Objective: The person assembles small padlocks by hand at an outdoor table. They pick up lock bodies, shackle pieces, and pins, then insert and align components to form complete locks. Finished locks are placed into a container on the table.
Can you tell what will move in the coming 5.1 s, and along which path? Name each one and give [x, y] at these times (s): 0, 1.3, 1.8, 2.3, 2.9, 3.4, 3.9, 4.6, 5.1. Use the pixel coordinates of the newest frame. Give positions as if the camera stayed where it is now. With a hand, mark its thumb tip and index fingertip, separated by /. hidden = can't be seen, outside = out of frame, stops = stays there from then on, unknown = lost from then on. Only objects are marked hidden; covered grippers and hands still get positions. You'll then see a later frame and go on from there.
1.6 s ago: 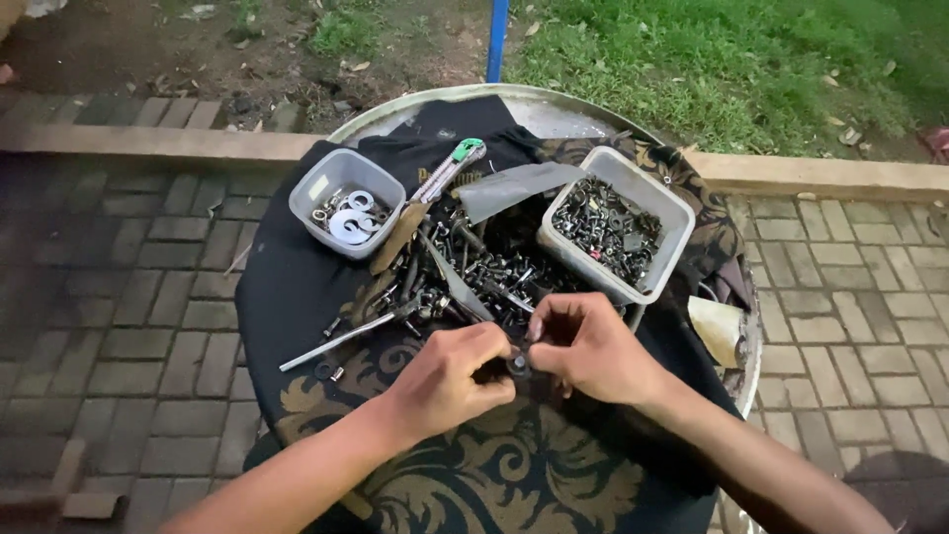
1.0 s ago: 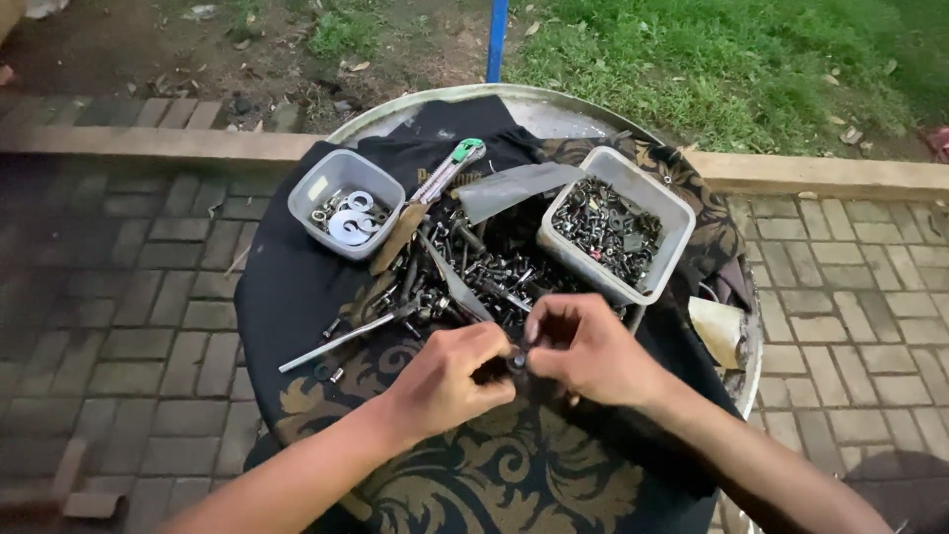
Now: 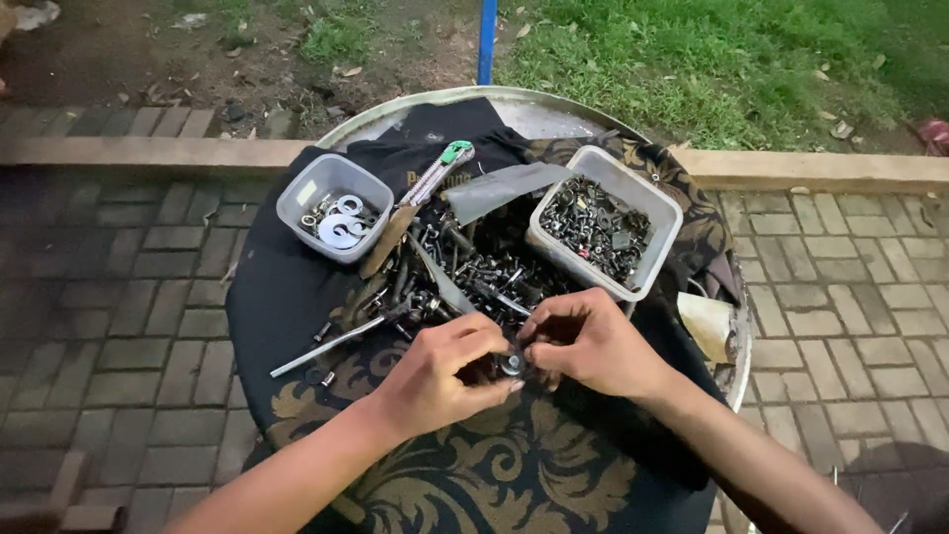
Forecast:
right hand: [532, 353]/[524, 350] [526, 355]/[525, 348] [525, 358]/[524, 347] [522, 353]/[523, 342] [535, 317]/[528, 311] [534, 346]/[531, 333] [531, 362]/[540, 347] [539, 342]/[528, 339] [524, 351]/[520, 340]

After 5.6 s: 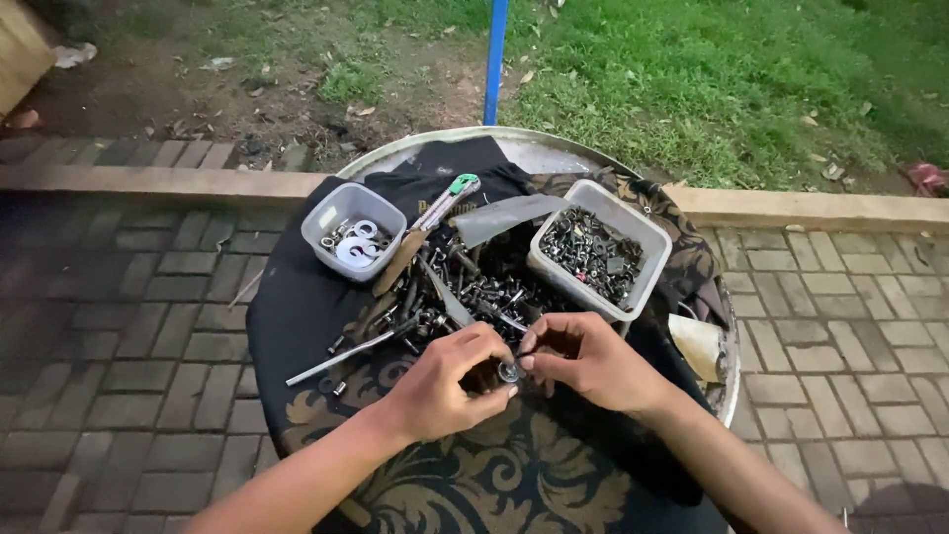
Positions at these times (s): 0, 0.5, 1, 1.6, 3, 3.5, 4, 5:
right hand: [519, 363]/[522, 361] [523, 372]/[518, 371] [527, 359]/[525, 363] [530, 363]/[531, 366] [524, 361]/[534, 360] [525, 366]/[534, 362] [531, 349]/[539, 351] [533, 370]/[528, 361]

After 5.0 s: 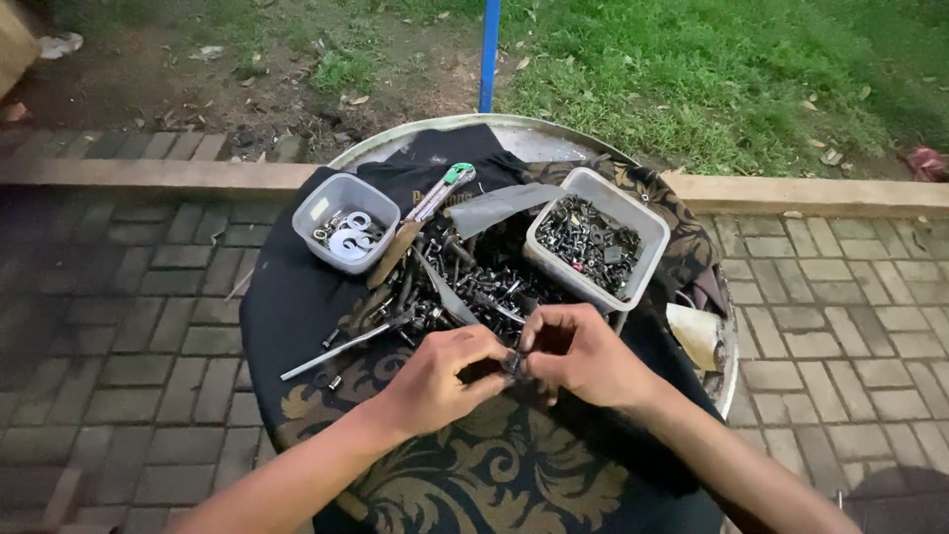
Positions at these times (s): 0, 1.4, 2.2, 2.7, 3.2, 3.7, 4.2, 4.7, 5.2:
small metal lock cylinder: [512, 365] [512, 374] [513, 367] [511, 360] [510, 358] [506, 353] [503, 364] [492, 374] [492, 384]
right hand: [529, 361]/[524, 352] [525, 360]/[535, 359] [524, 357]/[534, 356] [546, 323]/[547, 322] [536, 336]/[536, 334] [534, 326]/[544, 326] [534, 328]/[533, 327] [540, 332]/[530, 325] [544, 324]/[541, 308]

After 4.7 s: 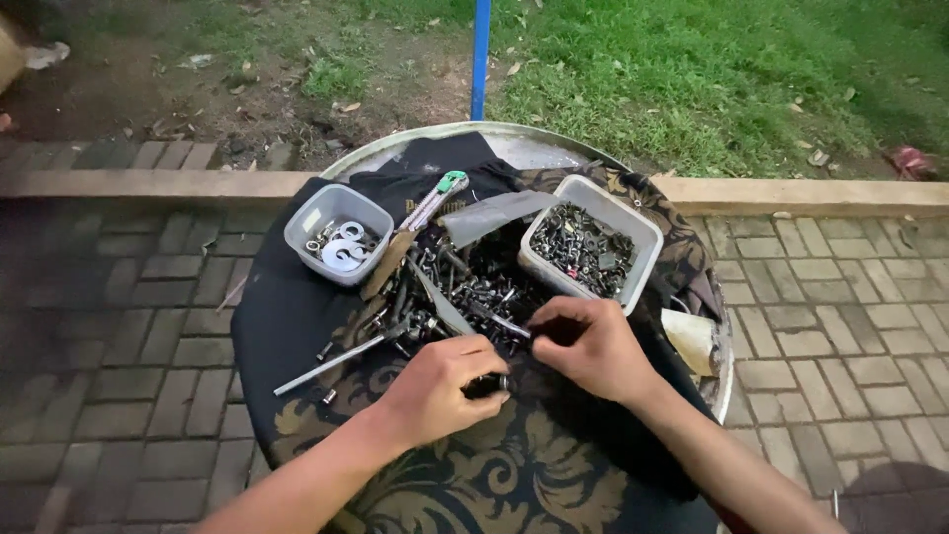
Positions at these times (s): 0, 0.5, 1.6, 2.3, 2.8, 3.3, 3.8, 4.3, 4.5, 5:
small metal lock cylinder: [489, 384] [489, 394] [505, 390] [508, 382] stops
right hand: [537, 340]/[527, 333] [541, 332]/[537, 316] [537, 340]/[536, 335] [517, 373]/[522, 379] [517, 373]/[529, 368] [522, 370]/[532, 364] [517, 366]/[531, 362] [518, 371]/[530, 366] stops

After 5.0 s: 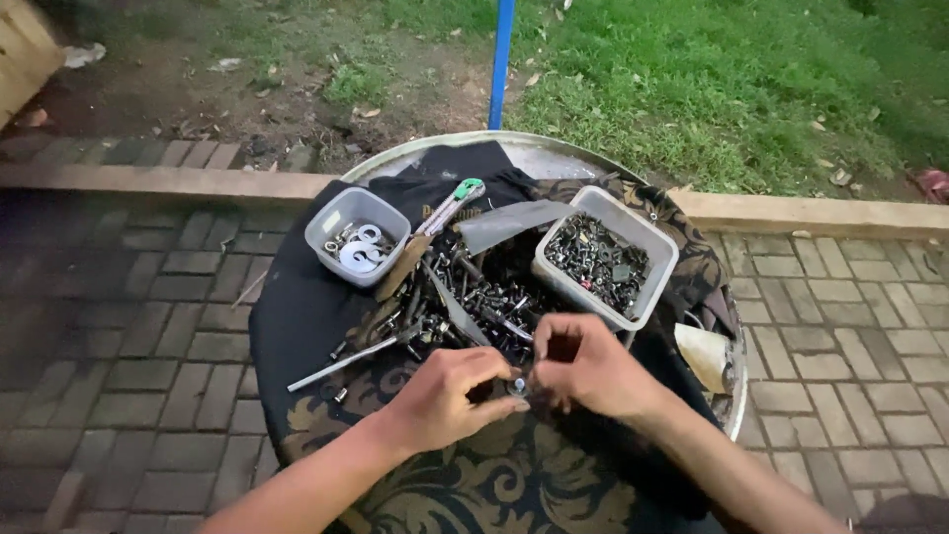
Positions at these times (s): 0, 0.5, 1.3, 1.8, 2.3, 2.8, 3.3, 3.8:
left hand: [521, 409]/[507, 387] [520, 405]/[506, 385] [524, 409]/[512, 387] [518, 402]/[529, 378] [515, 394]/[524, 378] [516, 399]/[519, 384] stops
right hand: [528, 381]/[537, 378] [526, 374]/[539, 371] [522, 378]/[540, 379] [523, 375]/[539, 375] [549, 347]/[558, 349] [532, 379]/[542, 374] stops

